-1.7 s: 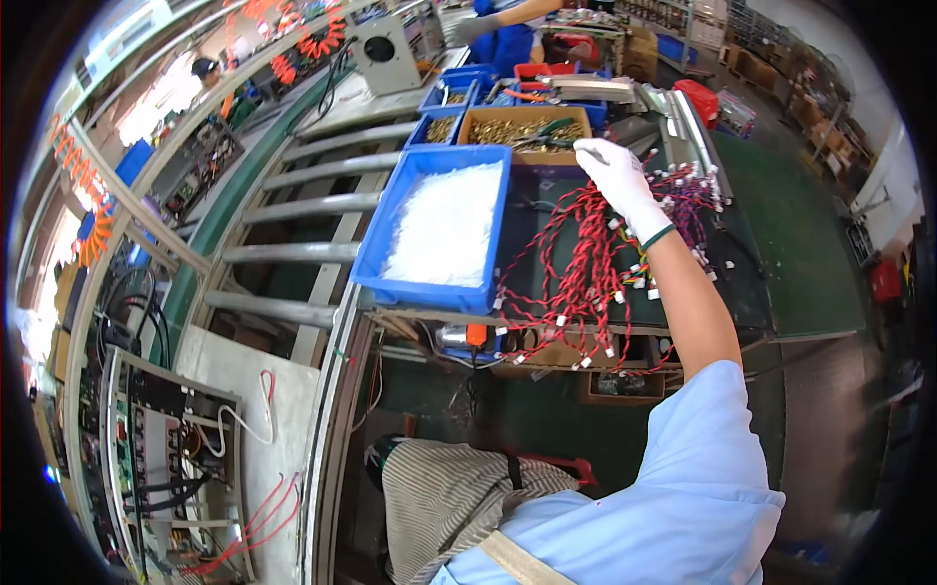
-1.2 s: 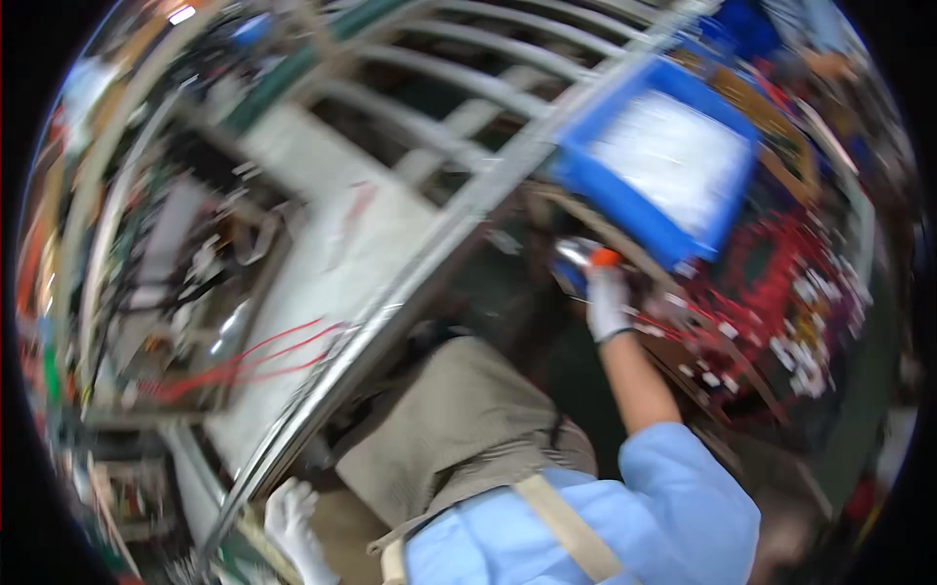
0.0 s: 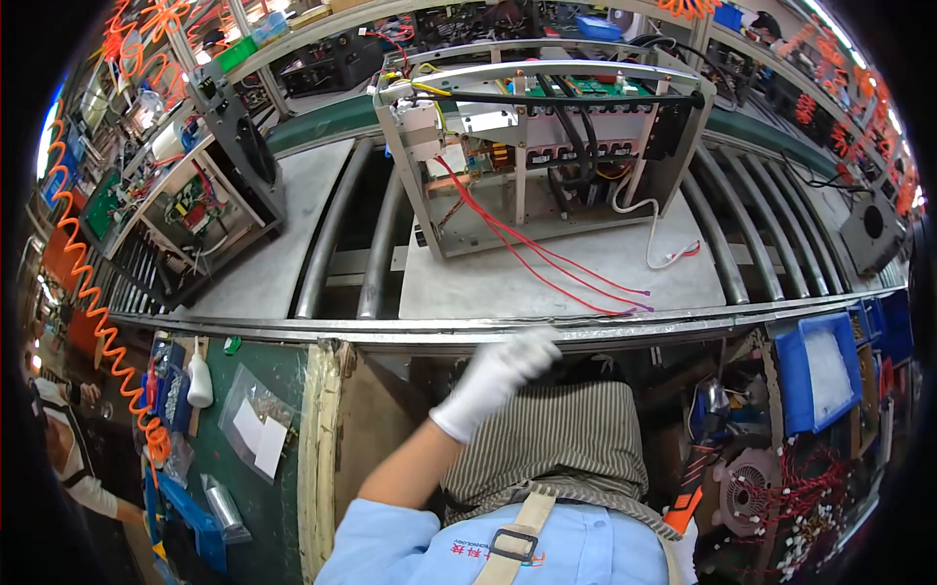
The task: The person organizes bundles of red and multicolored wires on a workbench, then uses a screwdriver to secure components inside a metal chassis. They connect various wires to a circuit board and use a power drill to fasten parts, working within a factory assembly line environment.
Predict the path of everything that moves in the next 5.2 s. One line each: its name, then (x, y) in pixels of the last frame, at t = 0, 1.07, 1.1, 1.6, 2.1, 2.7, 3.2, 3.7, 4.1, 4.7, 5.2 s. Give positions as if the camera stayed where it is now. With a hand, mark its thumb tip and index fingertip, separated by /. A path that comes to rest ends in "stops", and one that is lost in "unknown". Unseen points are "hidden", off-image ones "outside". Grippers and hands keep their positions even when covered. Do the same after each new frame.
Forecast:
orange and black electric screwdriver: (690, 486) (572, 383) (572, 385) (578, 386) (590, 397) (636, 389) (633, 400) (608, 411) (582, 396) (571, 375) (559, 359)
small brass screw: hidden (452, 271) (452, 272) (452, 288) (471, 292) (560, 231) (565, 237) (506, 272) (483, 275) (481, 255) (494, 239)
thin yellow-green ground wire: hidden hidden hidden hidden hidden (524, 214) (524, 214) (516, 213) (495, 210) (497, 203) (503, 197)
left hand: (543, 355)/(550, 354) (441, 268)/(454, 273) (440, 267)/(454, 273) (439, 274)/(446, 284) (463, 281)/(467, 288) (518, 260)/(518, 263) (484, 229)/(491, 225) (478, 222)/(479, 213) (469, 241)/(462, 242) (475, 239)/(465, 241) (473, 234)/(468, 235)
right hand: (663, 513)/(673, 500) (599, 443)/(592, 387) (601, 444)/(594, 389) (613, 445)/(610, 381) (625, 452)/(612, 402) (641, 451)/(643, 399) (637, 461)/(636, 412) (627, 472)/(620, 422) (608, 456)/(598, 410) (585, 431)/(579, 391) (569, 406)/(553, 397)

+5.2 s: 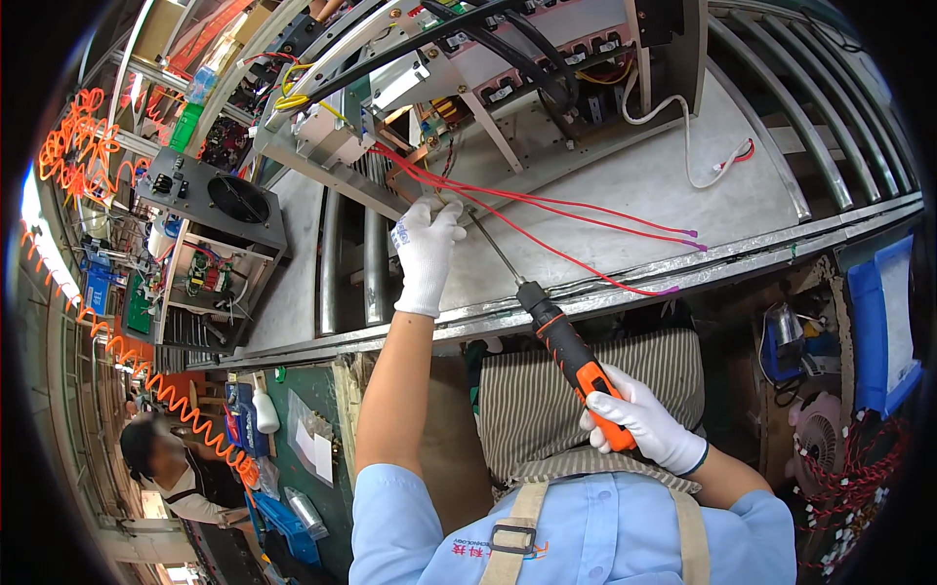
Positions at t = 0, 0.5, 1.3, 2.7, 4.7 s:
orange and black electric screwdriver: (568, 348) (557, 354) (525, 366) (520, 367) (806, 358)
left hand: (456, 206)/(453, 207) (459, 204)/(453, 203) (444, 204)/(431, 201) (449, 198)/(432, 200) (422, 234)/(413, 223)
right hand: (589, 398)/(579, 379) (579, 400)/(567, 392) (562, 396)/(523, 415) (556, 395)/(524, 409) (744, 371)/(754, 354)

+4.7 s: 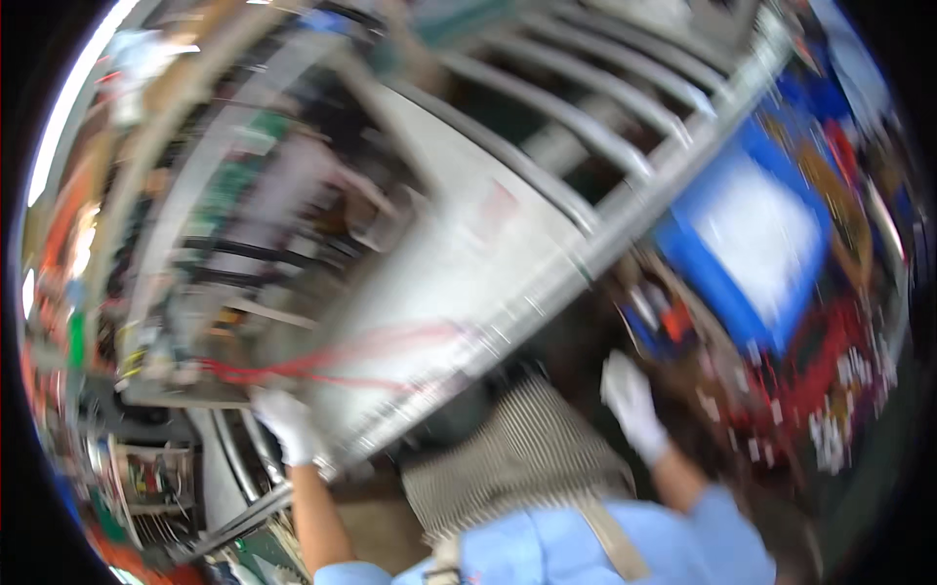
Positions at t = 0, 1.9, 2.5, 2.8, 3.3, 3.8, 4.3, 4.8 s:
grey pneumatic screwdriver: hidden hidden (390, 505) (445, 467) (385, 446) stops
orange coiled air hose: hidden hidden (630, 148) (556, 201) (550, 248) (611, 252) (617, 255) (583, 226)
left hand: (278, 396)/(268, 389) (146, 407)/(193, 323) (329, 494)/(355, 472) (344, 428)/(332, 412) (286, 364)/(290, 366) (285, 361)/(290, 363) (285, 361)/(289, 361) (297, 371)/(287, 366)

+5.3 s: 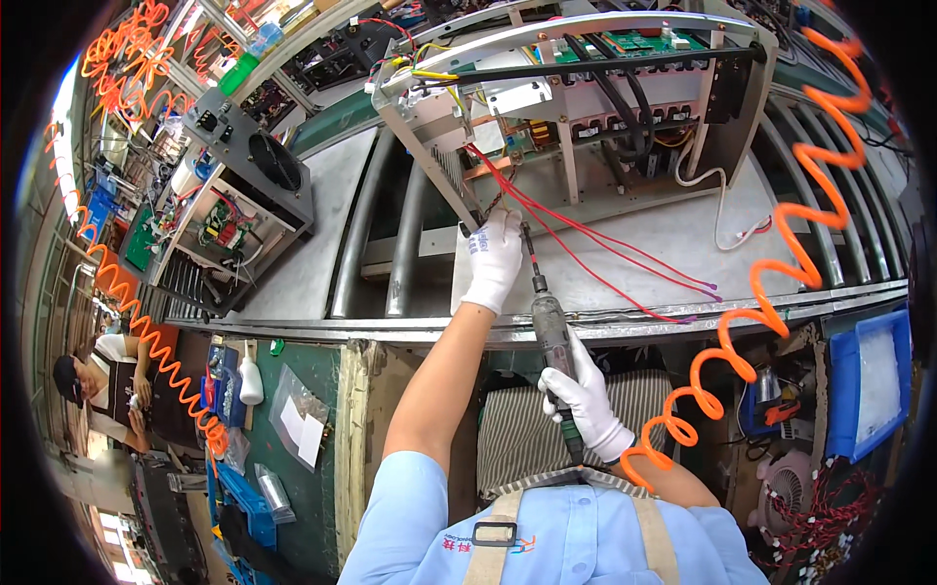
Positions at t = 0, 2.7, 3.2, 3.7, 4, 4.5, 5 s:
grey pneumatic screwdriver: (555, 344) hidden hidden hidden hidden (799, 335) (810, 388)
orange coiled air hose: (798, 249) hidden hidden hidden hidden (870, 168) hidden
clear plastic bag with white label: (299, 417) (299, 417) (272, 431) (279, 452) stops
small clear bag with silvery contents: (274, 493) (274, 493) (274, 493) (265, 495) (262, 497) (255, 502) (242, 511)
left hand: (515, 214)/(509, 225) (291, 468)/(254, 465) (280, 469)/(276, 452) (283, 507)/(254, 495) (288, 463)/(268, 448) (272, 456)/(254, 449) (615, 435)/(611, 338)

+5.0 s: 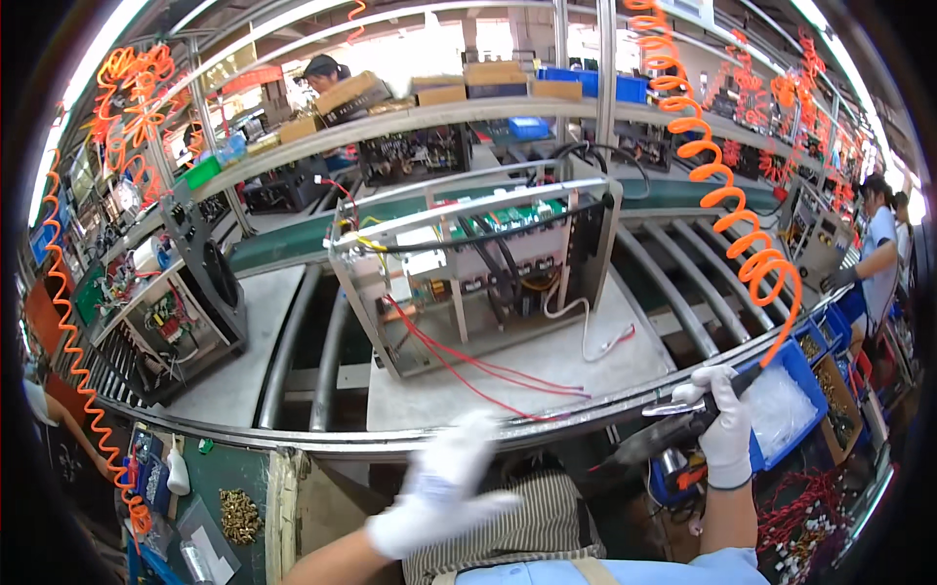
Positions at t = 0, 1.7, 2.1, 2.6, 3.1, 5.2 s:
orange coiled air hose: (710, 175) (547, 91) stops
open metal chassis with circuit board: (476, 263) (463, 286) (435, 302) (440, 273) (443, 281) (424, 253)
left hand: (514, 499)/(494, 425) (317, 245)/(309, 240) (276, 270)/(274, 274) (226, 286)/(242, 310) (232, 281)/(247, 310) (206, 580)/(192, 571)
right hand: (720, 372)/(701, 378) (526, 86)/(518, 91) (665, 174)/(649, 181) (625, 268)/(613, 273) (603, 258)/(590, 263) (546, 235)/(540, 230)

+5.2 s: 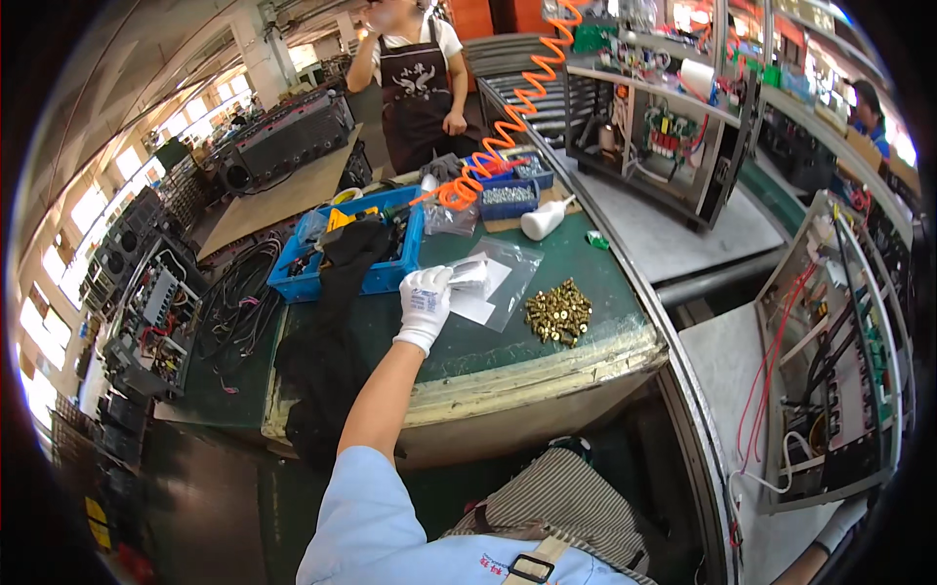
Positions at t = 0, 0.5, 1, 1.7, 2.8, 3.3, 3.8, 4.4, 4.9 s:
open metal chassis with circuit board: (834, 358) (828, 349) (816, 387) (833, 385) (832, 356) (836, 350) (833, 357) (829, 349) (826, 380)
clear plastic bag with white label: (493, 284) (493, 284) (493, 284) (493, 284) (493, 284) (493, 284) (488, 276) (480, 269) (447, 261)
small clear bag with silvery contents: (466, 273) (411, 226) (429, 235) (475, 288) (422, 276) (425, 294) (419, 294) (419, 294) hidden
left hand: (447, 285)/(448, 269) (404, 244)/(408, 237) (434, 267)/(459, 257) (461, 321)/(478, 307) (409, 290)/(401, 286) (450, 316)/(449, 302) (479, 313)/(462, 313) (466, 297)/(462, 297) (414, 289)/(419, 288)

